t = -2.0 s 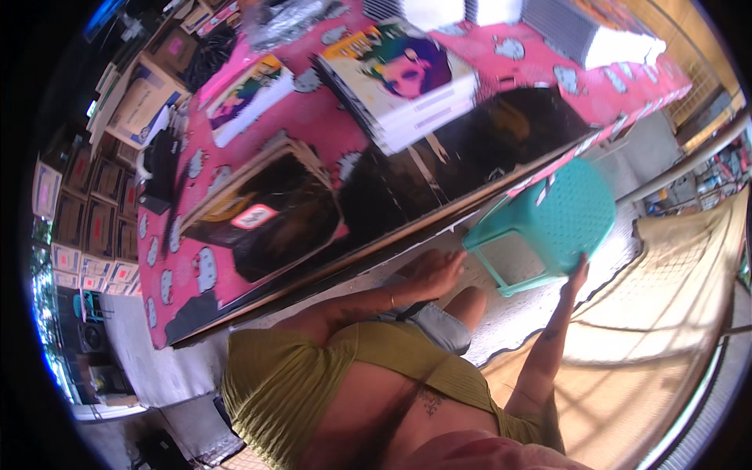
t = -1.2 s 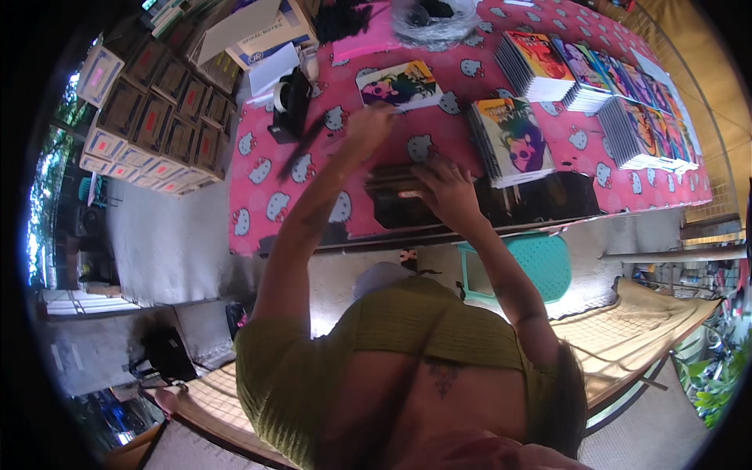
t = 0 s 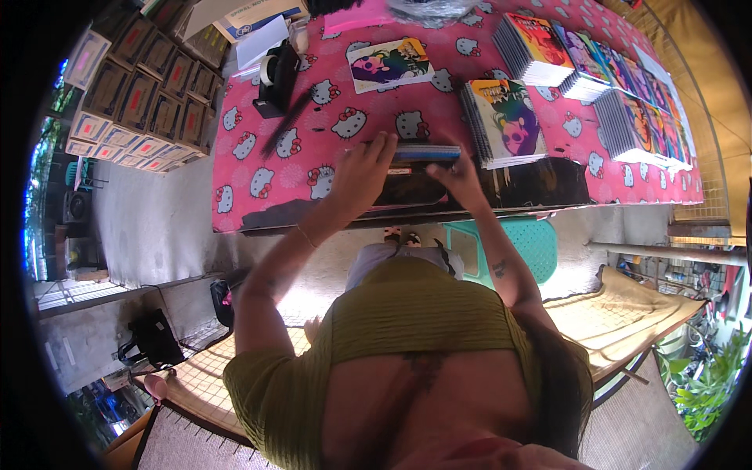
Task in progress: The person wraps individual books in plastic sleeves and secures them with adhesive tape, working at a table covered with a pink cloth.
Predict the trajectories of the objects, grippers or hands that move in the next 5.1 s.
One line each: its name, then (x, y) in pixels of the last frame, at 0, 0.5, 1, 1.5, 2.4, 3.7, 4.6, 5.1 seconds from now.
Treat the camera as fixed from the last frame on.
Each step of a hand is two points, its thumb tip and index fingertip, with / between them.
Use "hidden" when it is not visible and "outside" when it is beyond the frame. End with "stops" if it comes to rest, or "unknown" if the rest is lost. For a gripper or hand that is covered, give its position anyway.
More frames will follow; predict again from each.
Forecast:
illustrated notebook with blue back: (409, 153) (389, 157) (403, 151) (416, 152) (418, 150) (401, 153) (399, 155) (391, 152)
thin black spiral coil: hidden (308, 164) (326, 159) (328, 150) (327, 163) (355, 144) (362, 146) (380, 145)
left hand: (378, 163)/(385, 137) (318, 169)/(309, 148) (338, 158)/(338, 151) (354, 160)/(351, 145) (387, 186)/(359, 146) (410, 194)/(395, 153) (422, 175)/(401, 133) (428, 182)/(412, 143)
right hand: (433, 162)/(447, 131) (385, 164)/(390, 131) (360, 148)/(359, 142) (367, 151)/(364, 145) (384, 149)/(375, 137) (411, 158)/(407, 140) (421, 159)/(426, 151) (421, 158)/(419, 149)

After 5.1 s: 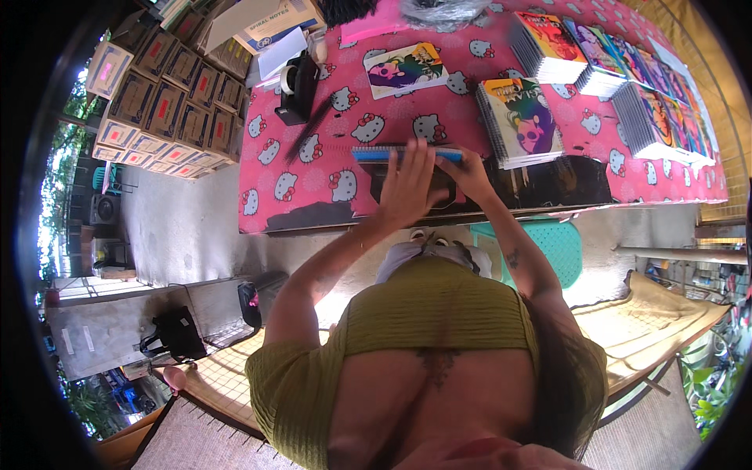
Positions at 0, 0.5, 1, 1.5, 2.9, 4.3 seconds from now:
illustrated notebook with blue back: (408, 155) (406, 156) (407, 156) (407, 157) (523, 118) (518, 116)
illustrated notebook with blue back: (405, 69) (405, 69) (405, 69) (405, 69) (405, 69) (462, 150)
left hand: (442, 182)/(425, 145) (439, 169)/(429, 139) (454, 182)/(436, 139) (453, 179)/(444, 145) (492, 140)/(507, 136) (415, 145)/(421, 125)
right hand: (435, 159)/(433, 151) (435, 162)/(433, 152) (438, 162)/(433, 150) (442, 164)/(438, 150) (543, 159)/(560, 135) (455, 166)/(460, 162)

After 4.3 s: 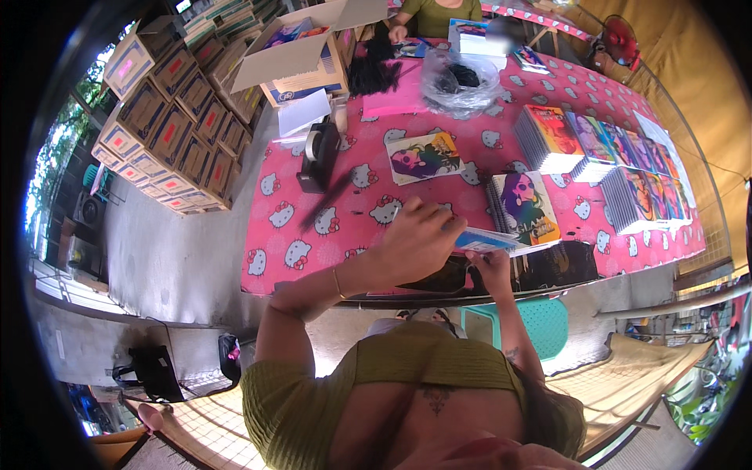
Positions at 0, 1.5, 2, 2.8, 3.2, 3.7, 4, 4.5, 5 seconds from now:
illustrated notebook with blue back: (472, 239) (435, 239) stops
thin black spiral coil: hidden (326, 201) (367, 219) (366, 225) (372, 223) (371, 222) (369, 233) stops
left hand: (450, 240)/(458, 224) (339, 190)/(333, 184) (379, 229)/(382, 218) (390, 236)/(392, 225) (401, 236)/(400, 222) (416, 263)/(402, 228) (419, 257)/(402, 219) (426, 263)/(413, 224) (345, 176)/(325, 153)
right hand: (467, 254)/(471, 250) (467, 243)/(490, 220) (410, 228)/(409, 221) (407, 234)/(408, 228) (416, 238)/(411, 227) (420, 235)/(415, 224) (435, 242)/(431, 230) (437, 238)/(433, 227) (435, 240)/(434, 222)

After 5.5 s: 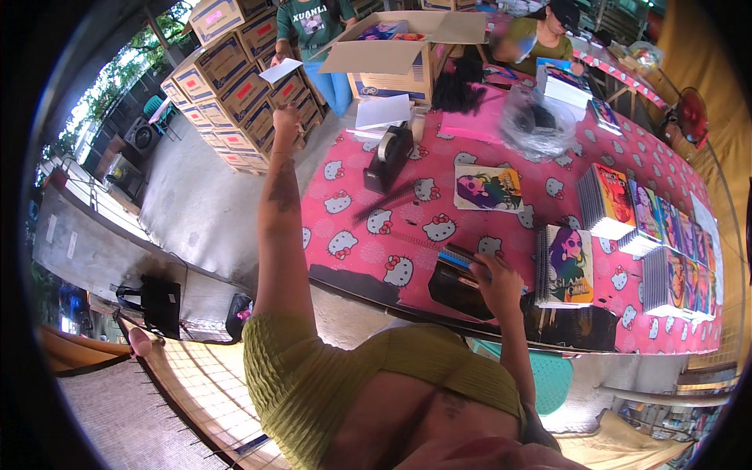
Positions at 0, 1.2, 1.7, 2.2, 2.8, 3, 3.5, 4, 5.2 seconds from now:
illustrated notebook with blue back: (479, 268) (476, 270) (477, 270) (476, 262) (469, 261) (478, 260) (476, 263) (471, 262) (502, 263)
loose blue and pink cover sheet: hidden (397, 124) (329, 207) (328, 201) stops
thin black spiral coil: (421, 242) (421, 242) (421, 242) (469, 252) (467, 254) (475, 252) (475, 258) (480, 261) hidden
left hand: (292, 101)/(292, 105) (374, 163)/(387, 142) (363, 217)/(361, 200) (472, 290)/(474, 257) (482, 302)/(483, 262) (497, 287)/(501, 246) (513, 290)/(512, 246) (507, 305)/(514, 269) (507, 253)/(522, 240)
right hand: (475, 266)/(478, 259) (472, 266)/(479, 256) (499, 280)/(517, 246) (493, 273)/(494, 265) (490, 273)/(494, 266) (497, 279)/(497, 269) (501, 284)/(499, 272) (498, 283)/(500, 269) (535, 285)/(550, 273)

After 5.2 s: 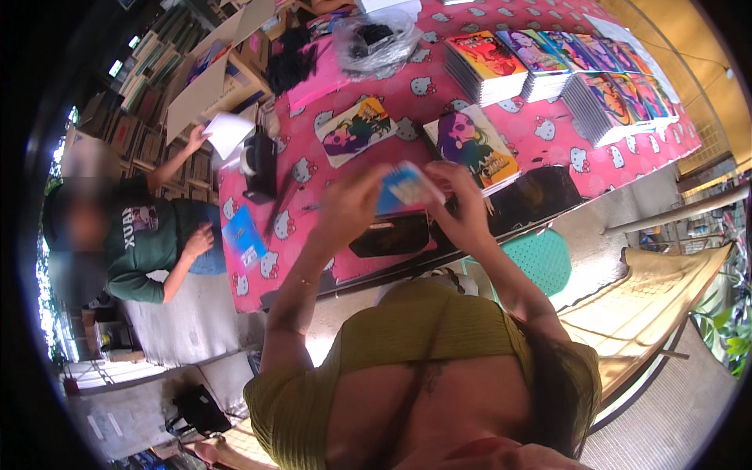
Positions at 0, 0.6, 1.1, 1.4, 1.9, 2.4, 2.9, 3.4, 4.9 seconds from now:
illustrated notebook with blue back: (388, 194) (483, 151) (465, 149) (476, 150) stops
illustrated notebook with blue back: (356, 130) (356, 130) (354, 129) (390, 159) (392, 196) (396, 208) (405, 209) (412, 208) (417, 202)
thin black spiral coil: hidden hidden hidden hidden hidden hidden (304, 175) (337, 204) (341, 192)
left hand: (380, 184)/(384, 164) (456, 119)/(453, 102) (362, 148)/(365, 141) (378, 142)/(385, 130) (389, 200)/(393, 182) (340, 207)/(341, 198) (317, 166)/(315, 158) (350, 208)/(350, 198) (352, 197)/(354, 189)
right hand: (426, 197)/(433, 176) (490, 138)/(497, 123) (470, 134)/(477, 116) (420, 173)/(429, 150) (410, 216)/(412, 200) (420, 215)/(426, 190) (431, 213)/(445, 186) (384, 204)/(381, 197) (371, 205)/(375, 200)

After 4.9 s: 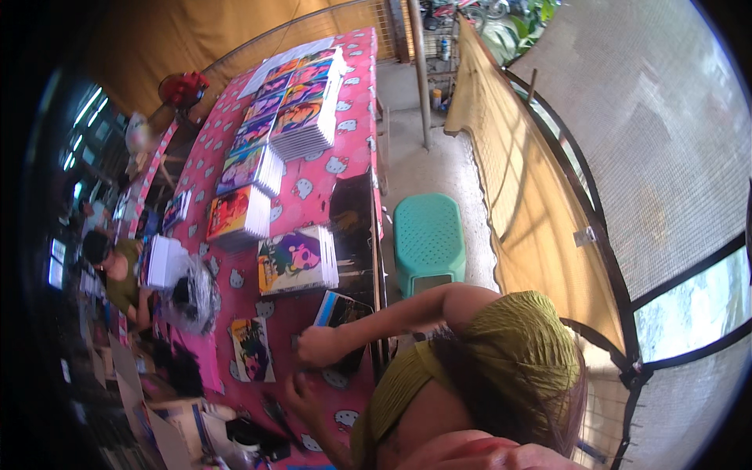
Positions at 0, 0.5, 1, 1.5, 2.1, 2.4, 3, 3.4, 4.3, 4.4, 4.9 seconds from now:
thin black spiral coil: (295, 382) (299, 374) (294, 373) (297, 374) (299, 365) (303, 358) (302, 356) (299, 351) (307, 340) stops
left hand: (301, 375)/(297, 371) (303, 368)/(296, 363) (298, 362)/(295, 364) (303, 365)/(301, 366) (331, 352)/(296, 360) (334, 346)/(300, 349) (347, 342)/(308, 344) (353, 336)/(309, 339) (314, 311)/(276, 314) (351, 317)/(313, 313) (341, 303)/(303, 298)
right hand: (312, 363)/(310, 358) (318, 357)/(310, 358) (311, 348)/(313, 346) (310, 353)/(311, 348) (317, 349)/(303, 348) (324, 334)/(313, 334) (323, 324)/(314, 326) (328, 329)/(306, 323) (331, 318)/(321, 313) (334, 314)/(322, 312) (338, 313)/(332, 315)

